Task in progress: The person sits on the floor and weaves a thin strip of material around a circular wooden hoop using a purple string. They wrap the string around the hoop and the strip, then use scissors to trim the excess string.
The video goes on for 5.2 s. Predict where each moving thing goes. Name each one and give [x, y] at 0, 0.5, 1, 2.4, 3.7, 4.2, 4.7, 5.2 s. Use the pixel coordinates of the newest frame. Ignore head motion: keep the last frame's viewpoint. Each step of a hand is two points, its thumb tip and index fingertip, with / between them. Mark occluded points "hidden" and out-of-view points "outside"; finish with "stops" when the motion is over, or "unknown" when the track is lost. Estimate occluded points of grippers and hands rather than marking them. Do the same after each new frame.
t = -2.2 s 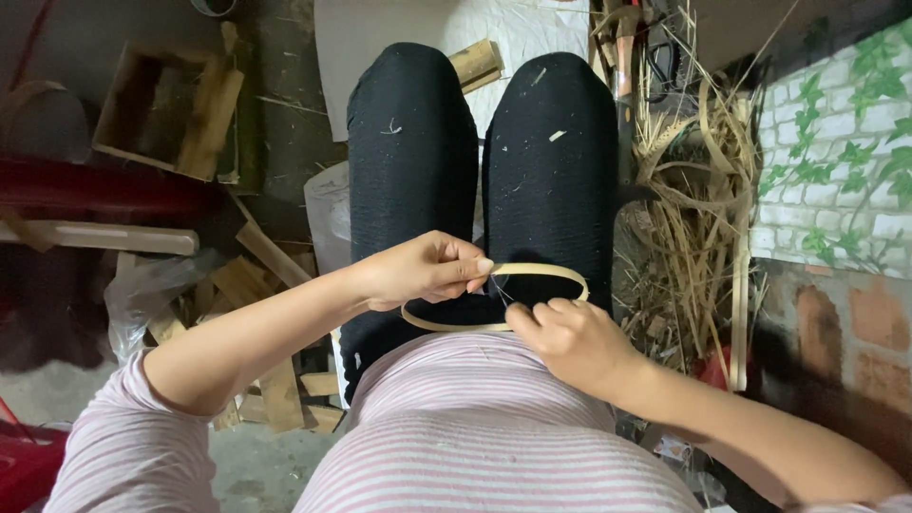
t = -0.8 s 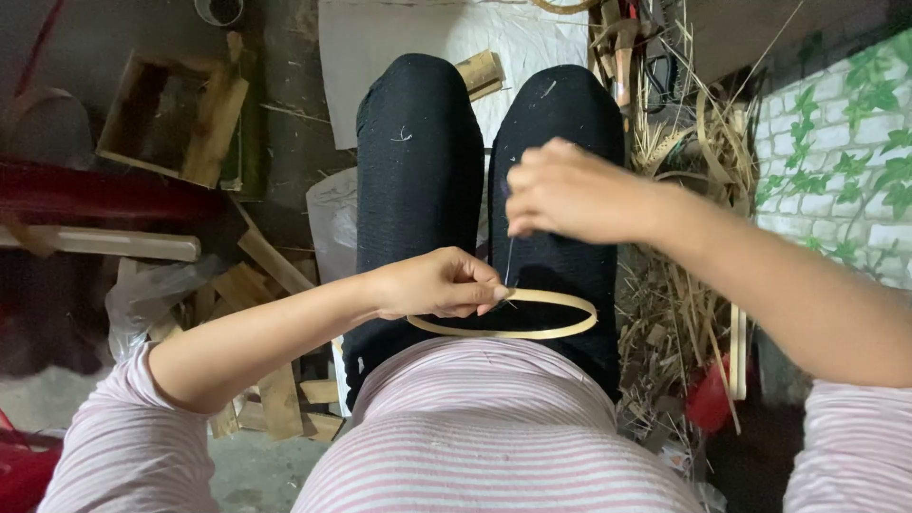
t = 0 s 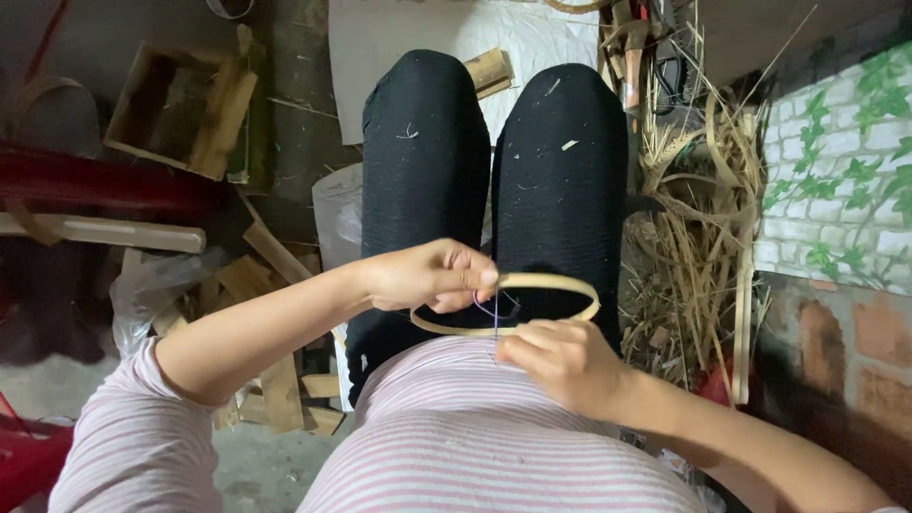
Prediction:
purple string: [496, 311] [486, 293] [485, 286] [502, 257] [495, 298] [504, 297] [500, 295] [498, 285]
left hand: [494, 279]/[478, 305] [501, 258]/[491, 299] [505, 261]/[498, 291] [507, 276]/[490, 305] [504, 254]/[478, 282] [504, 276]/[479, 299] [502, 264]/[488, 289] [501, 254]/[501, 276]
right hand: [501, 351]/[505, 357] [523, 309]/[512, 307] [510, 302]/[498, 294] [466, 185]/[478, 242] [604, 224]/[602, 227] [505, 288]/[498, 294] [506, 252]/[507, 248] [525, 253]/[519, 241]

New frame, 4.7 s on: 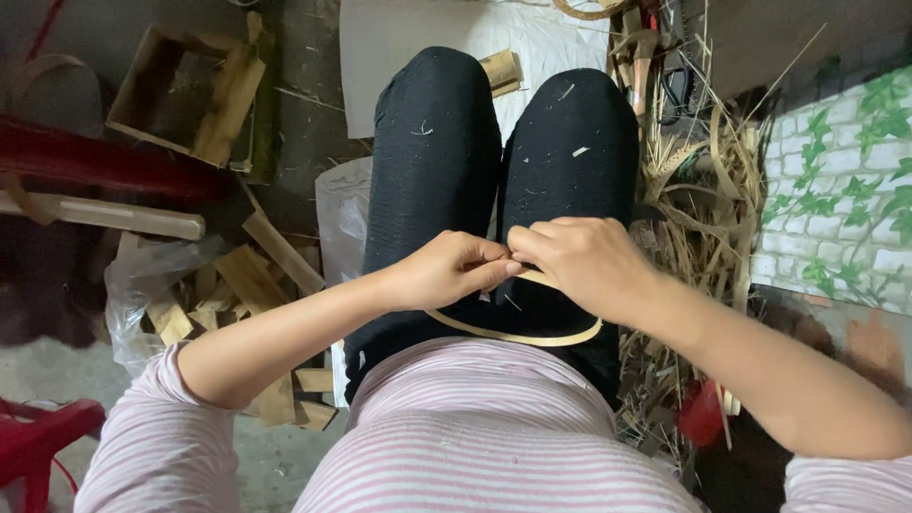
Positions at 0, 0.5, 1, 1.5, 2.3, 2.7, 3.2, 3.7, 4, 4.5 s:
thin bamboo hoop: [537, 278] [536, 269] [531, 304] [542, 315] [545, 303] [544, 278] [549, 302] [547, 299] [546, 282] [539, 288]
purple string: [509, 296] [507, 287] [514, 301] [517, 305] [521, 303] [506, 302] [503, 316] [507, 307] [507, 301] [511, 284]
left hand: [512, 266]/[497, 290] [513, 256]/[511, 278] [509, 282]/[489, 331] [515, 312]/[490, 340] [520, 296]/[492, 323] [519, 271]/[488, 298] [525, 291]/[486, 317] [518, 282]/[484, 313] [520, 271]/[487, 303] [509, 275]/[477, 306]
right hand: [517, 254]/[517, 250] [535, 256]/[529, 244] [525, 280]/[521, 274] [505, 276]/[523, 278] [493, 334]/[491, 341] [489, 385]/[480, 389] [456, 415]/[469, 413] [478, 391]/[489, 387] [473, 386]/[481, 382] [470, 320]/[474, 323]

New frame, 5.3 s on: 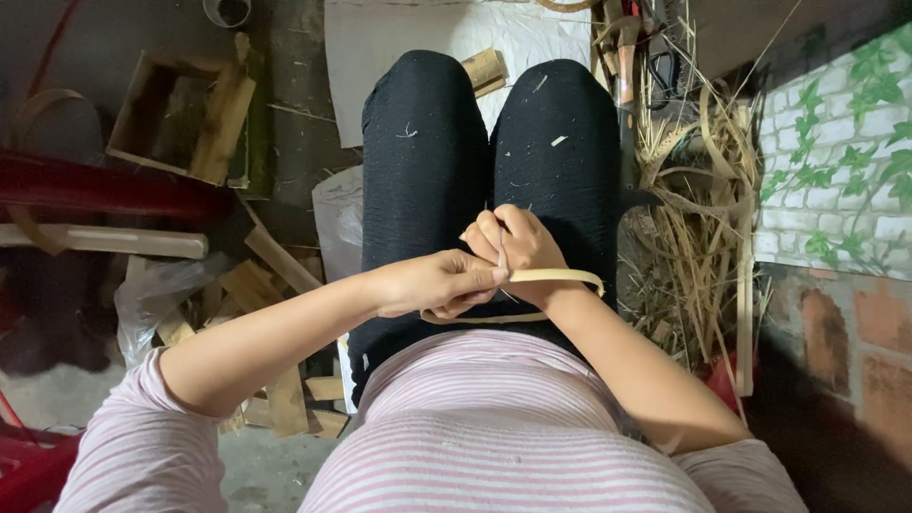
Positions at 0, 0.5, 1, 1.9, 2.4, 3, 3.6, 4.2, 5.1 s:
thin bamboo hoop: [532, 275] [535, 290] [534, 292] [541, 279] [547, 273] [507, 200] [493, 132] [506, 164] [442, 86]
purple string: [502, 256] [504, 271] [501, 258] [517, 275] [518, 281] [485, 249] [469, 168] [442, 174] [360, 160]
left hand: [506, 275]/[467, 305] [513, 288]/[476, 306] [513, 288]/[462, 304] [515, 273]/[485, 302] [519, 269]/[487, 300] [463, 202]/[447, 258] [459, 153]/[446, 212] [475, 173]/[452, 233] [438, 125]/[460, 170]
right hand: [472, 240]/[489, 255] [465, 252]/[456, 228] [592, 322]/[561, 308] [514, 193]/[528, 248] [470, 367]/[498, 375] [532, 302]/[527, 340] [495, 155]/[497, 211] [358, 93]/[406, 137] [448, 164]/[471, 161]

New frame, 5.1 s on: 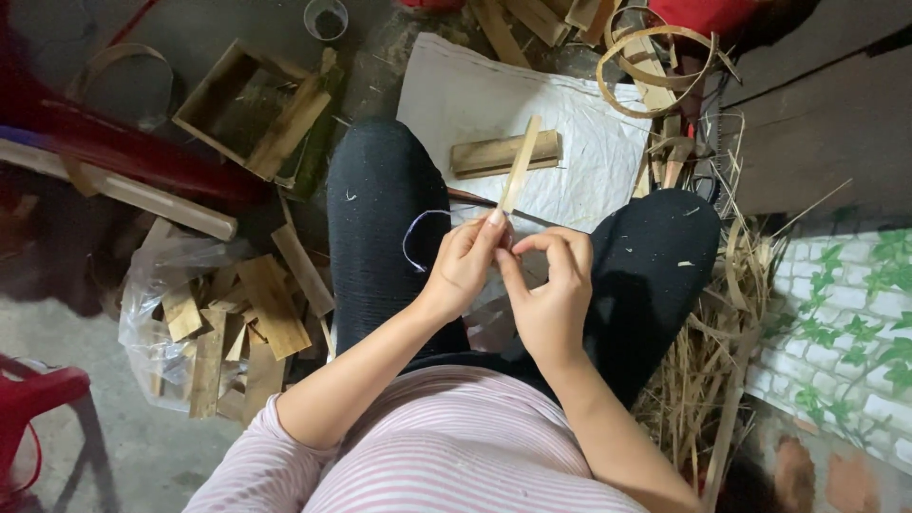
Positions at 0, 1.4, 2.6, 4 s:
thin bamboo hoop: [516, 180] [500, 155] [550, 208] [561, 234]
purple string: [422, 221] [402, 170] [499, 208] [538, 254]
left hand: [503, 212]/[509, 254] [476, 182]/[481, 230] [523, 218]/[511, 261] [535, 257]/[514, 289]
right hand: [502, 250]/[524, 255] [604, 239]/[582, 252] [564, 267]/[549, 294] [581, 247]/[578, 261]

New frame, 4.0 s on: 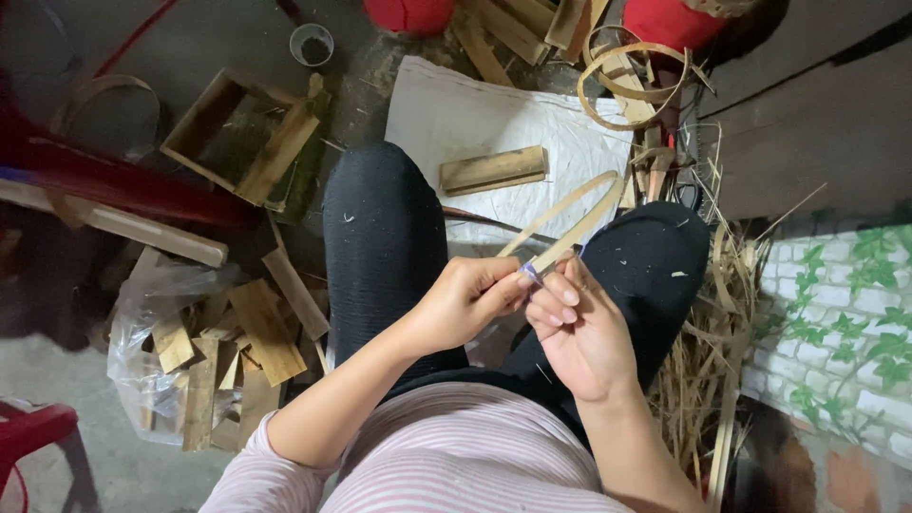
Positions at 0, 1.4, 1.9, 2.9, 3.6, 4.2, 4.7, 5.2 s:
thin bamboo hoop: [553, 252] [558, 260] [548, 251] [520, 214] [545, 236] [553, 243] [552, 249] [549, 257]
purple string: [532, 272] [536, 294] [531, 297] [527, 244] [515, 258] [548, 267] [547, 266] [544, 276]
left hand: [529, 275]/[510, 308] [526, 276]/[514, 321] [522, 267]/[509, 313] [511, 231]/[515, 265] [537, 257]/[549, 286] [539, 257]/[548, 277] [502, 239]/[524, 265] [509, 239]/[516, 274]
right hand: [573, 264]/[571, 278] [531, 246]/[529, 265] [491, 239]/[486, 255] [569, 246]/[564, 268] [600, 245]/[590, 261] [604, 240]/[600, 255] [604, 237]/[599, 252] [602, 242]/[603, 263]

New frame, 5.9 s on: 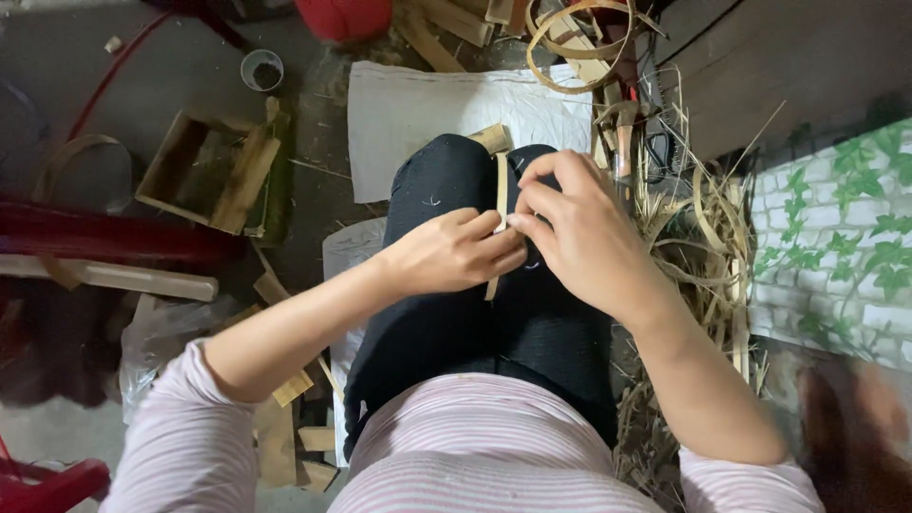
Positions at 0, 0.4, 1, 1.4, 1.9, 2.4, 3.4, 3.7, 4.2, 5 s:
purple string: [519, 242] [529, 249] [512, 224] [491, 235] [494, 243] [486, 241] [506, 207] [506, 214] [515, 206] [506, 225]
left hand: [518, 255]/[509, 255] [515, 238]/[505, 240] [497, 233]/[494, 237] [433, 220]/[458, 242] [462, 212]/[457, 244] [464, 222]/[453, 249] [489, 229]/[497, 209] [491, 235]/[490, 217] [503, 249]/[498, 238] [492, 243]/[500, 237]
right hand: [515, 220]/[528, 225] [517, 266]/[524, 229] [497, 243]/[499, 235] [511, 230]/[513, 235] [512, 224]/[516, 230] [503, 230]/[508, 235] [501, 230]/[496, 229] [499, 222]/[499, 229] [502, 220]/[503, 231] [510, 215]/[509, 220]

